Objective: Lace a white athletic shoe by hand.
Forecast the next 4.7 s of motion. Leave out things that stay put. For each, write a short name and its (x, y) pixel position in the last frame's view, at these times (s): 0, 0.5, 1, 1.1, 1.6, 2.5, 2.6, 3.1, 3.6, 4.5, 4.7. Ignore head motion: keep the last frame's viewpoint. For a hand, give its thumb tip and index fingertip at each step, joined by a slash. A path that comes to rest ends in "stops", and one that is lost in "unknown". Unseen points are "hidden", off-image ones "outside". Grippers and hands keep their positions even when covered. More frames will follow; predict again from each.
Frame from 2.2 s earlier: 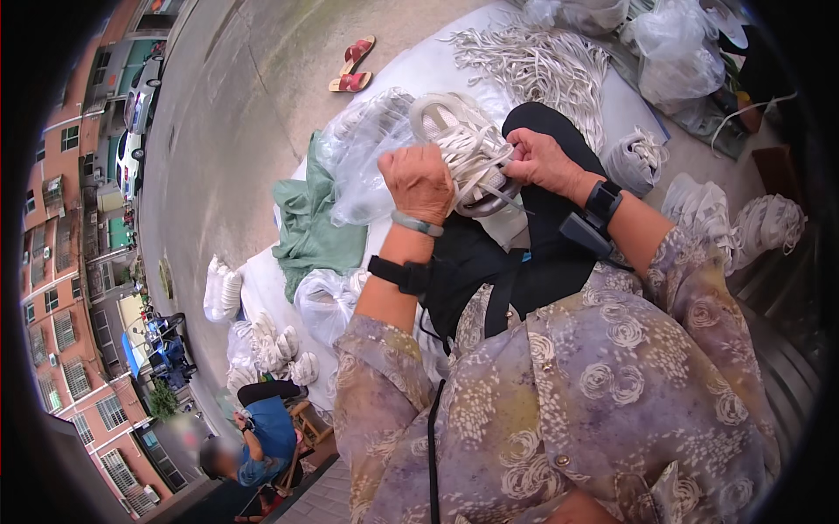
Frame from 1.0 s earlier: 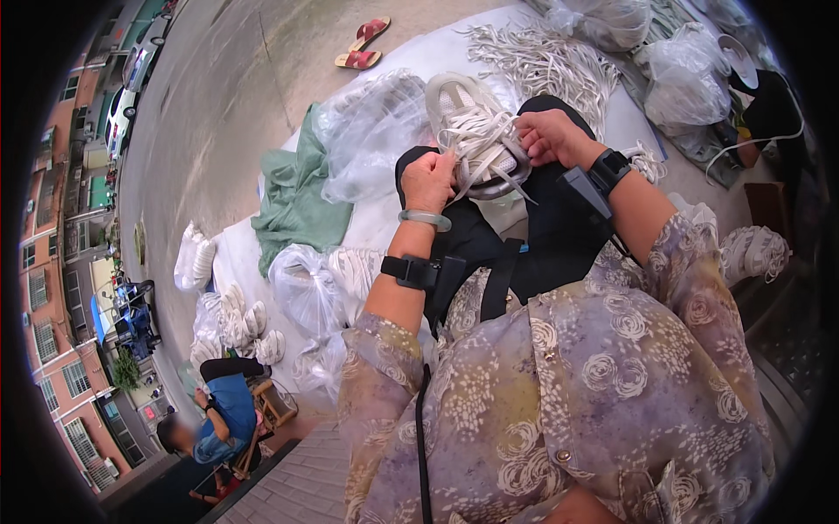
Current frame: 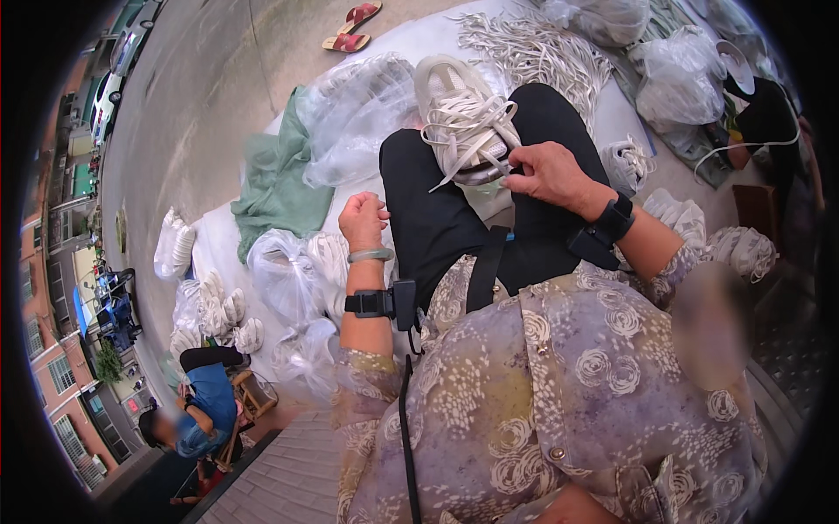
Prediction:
laced white shoe upper: (465, 121) (466, 118) (469, 120) (470, 118) (493, 108) (574, 80) (574, 82) (586, 89) (578, 84) (578, 84) (573, 92)
stack of white shoe uppers: hidden hidden hidden hidden hidden (473, 111) (471, 110) (465, 104) (415, 101) (463, 101) (422, 97)
left hand: (373, 194)/(375, 194) (376, 199)/(379, 202) (378, 205)/(383, 209) (377, 202)/(382, 206) (396, 169)/(398, 171) (449, 155)/(443, 137) (448, 153)/(442, 134) (404, 118)/(404, 104) (364, 134)/(368, 116) (410, 129)/(404, 117) (367, 127)/(365, 119)
right hand: (513, 177)/(516, 165) (517, 177)/(529, 167) (531, 154)/(529, 134) (525, 153)/(525, 136) (560, 124)/(557, 128) (605, 115)/(588, 124) (603, 116)/(587, 127) (610, 124)/(594, 136) (607, 120)/(589, 126) (604, 124)/(588, 133) (596, 133)/(582, 140)

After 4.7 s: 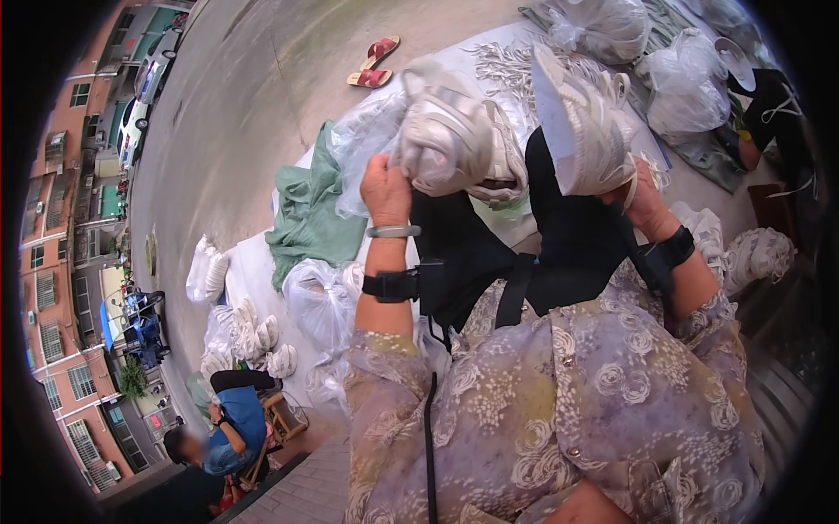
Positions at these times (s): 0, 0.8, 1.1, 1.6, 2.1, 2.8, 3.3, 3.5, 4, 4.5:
laced white shoe upper: (583, 121) (508, 160) (506, 150) (488, 161) (499, 165) (493, 178) (503, 170) (504, 169) (488, 176) (508, 188)
stack of white shoe uppers: (446, 135) (433, 42) (489, 39) (483, 71) (464, 82) (460, 100) (430, 130) (429, 142) (420, 138) (452, 170)
left hand: (397, 165)/(394, 157) (397, 69)/(404, 71) (429, 58)/(434, 60) (430, 97)/(434, 90) (414, 112)/(418, 107) (406, 140)/(410, 130) (385, 180)/(389, 168) (387, 192)/(389, 181) (382, 190)/(384, 181) (407, 216)/(409, 206)
right hand: (607, 158)/(595, 166) (571, 178)/(563, 170) (548, 170)/(555, 171) (524, 160)/(525, 163) (535, 161)/(539, 159) (517, 154)/(520, 153) (520, 158)/(515, 146) (522, 157)/(515, 149) (504, 159)/(514, 153) (503, 178)/(511, 161)

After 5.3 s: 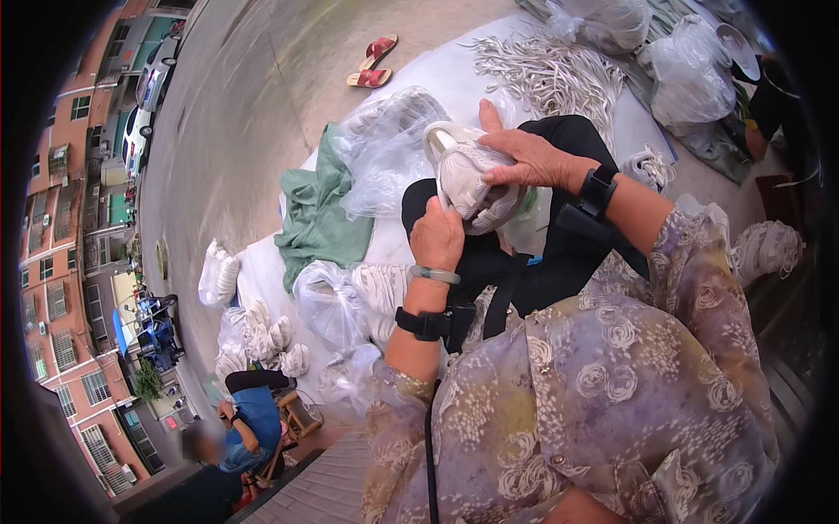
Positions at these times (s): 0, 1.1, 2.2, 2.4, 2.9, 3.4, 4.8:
stack of white shoe uppers: (472, 177) (500, 168) stops
flat white shoelace: hidden hidden hidden (586, 168) (603, 170) (620, 129) (542, 171)
left hand: (447, 208)/(441, 207) (490, 204)/(477, 194) (429, 189)/(432, 182) (430, 192)/(432, 185) (436, 182)/(436, 177) (581, 171)/(569, 108) (489, 215)/(492, 211)
right hand: (491, 173)/(486, 139) (532, 187)/(529, 156) (598, 175)/(592, 174) (594, 173)/(589, 172) (608, 175)/(611, 178) (606, 199)/(608, 189) (591, 140)/(595, 149)

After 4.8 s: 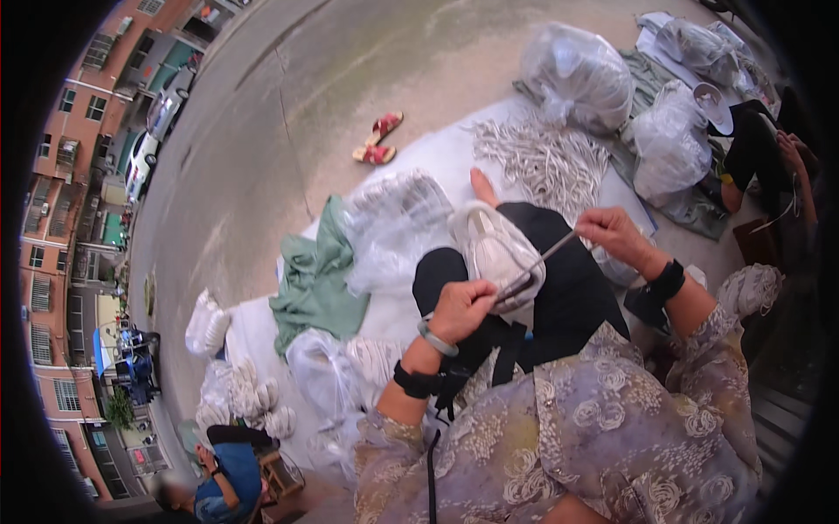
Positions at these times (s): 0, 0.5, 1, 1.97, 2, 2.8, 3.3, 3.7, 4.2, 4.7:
flat white shoelace: (537, 259) (539, 253) (555, 242) (548, 246) (549, 245) (512, 283) (518, 285) (572, 255) (575, 262) (575, 262)
left hand: (491, 298)/(493, 294) (481, 294)/(481, 292) (486, 294)/(492, 289) (486, 303)/(489, 295) (486, 303)/(490, 295) (496, 293)/(495, 294) (496, 300)/(496, 300) (510, 300)/(509, 299) stops
right hand: (579, 231)/(582, 237) (594, 214)/(597, 214) (489, 282)/(489, 244) (487, 290)/(485, 256) (487, 290)/(486, 255) (514, 285)/(517, 281) (529, 278)/(533, 276) (514, 289)/(506, 270) (501, 301)/(506, 294) (507, 304)/(504, 301)

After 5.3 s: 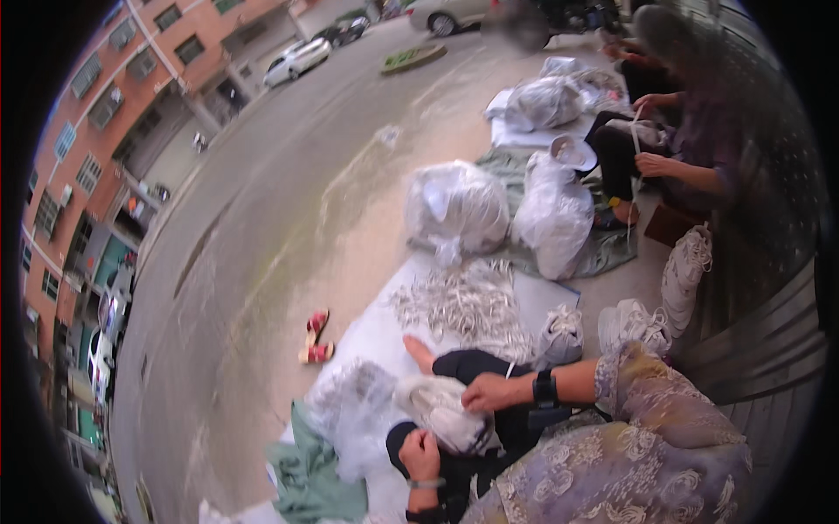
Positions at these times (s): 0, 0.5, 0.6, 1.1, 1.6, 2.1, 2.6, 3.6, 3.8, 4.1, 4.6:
flat white shoelace: (461, 406) (436, 401) (436, 402) (439, 404) (439, 405) (442, 405) (444, 402) (444, 397) (435, 411) (437, 416) (448, 400)
left hand: (430, 433)/(428, 434) (428, 412)/(425, 413) (431, 412)/(425, 413) (441, 413)/(428, 412) (445, 413)/(431, 410) (447, 413)/(436, 408) (449, 410)/(439, 405) (443, 405)/(438, 406) (398, 448)/(397, 452) (348, 521)/outside (426, 425)/(426, 417)
right hand: (471, 409)/(467, 407) (448, 392)/(448, 391) (448, 393)/(449, 393) (450, 396)/(451, 393) (450, 396)/(454, 393) (453, 399)/(452, 397) (454, 390)/(447, 388) (449, 387)/(448, 384) (463, 384)/(460, 378) (478, 384)/(471, 373) (491, 382)/(487, 379)

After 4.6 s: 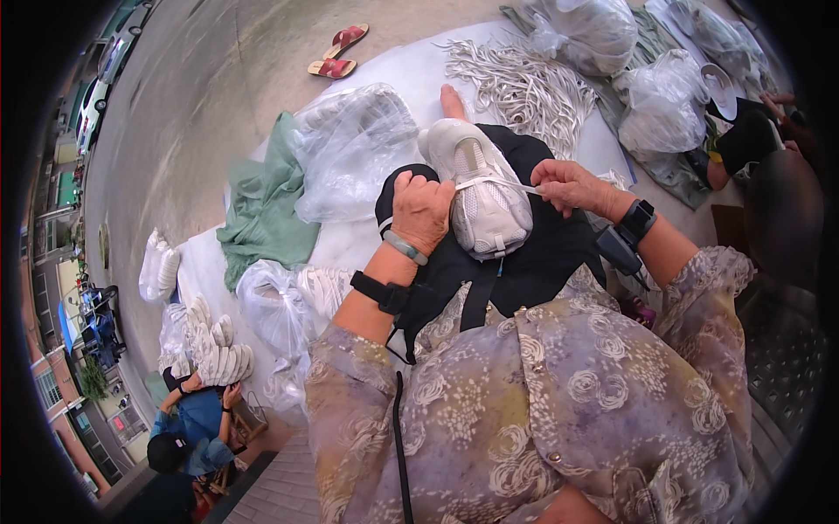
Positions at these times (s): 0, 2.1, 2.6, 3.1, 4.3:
flat white shoelace: (485, 181) (478, 173) (478, 167) (468, 172) (472, 176)
left hand: (442, 196)/(448, 187) (86, 267)/(83, 257) (51, 306)/(48, 299) (103, 318)/(103, 327) (480, 207)/(480, 194)

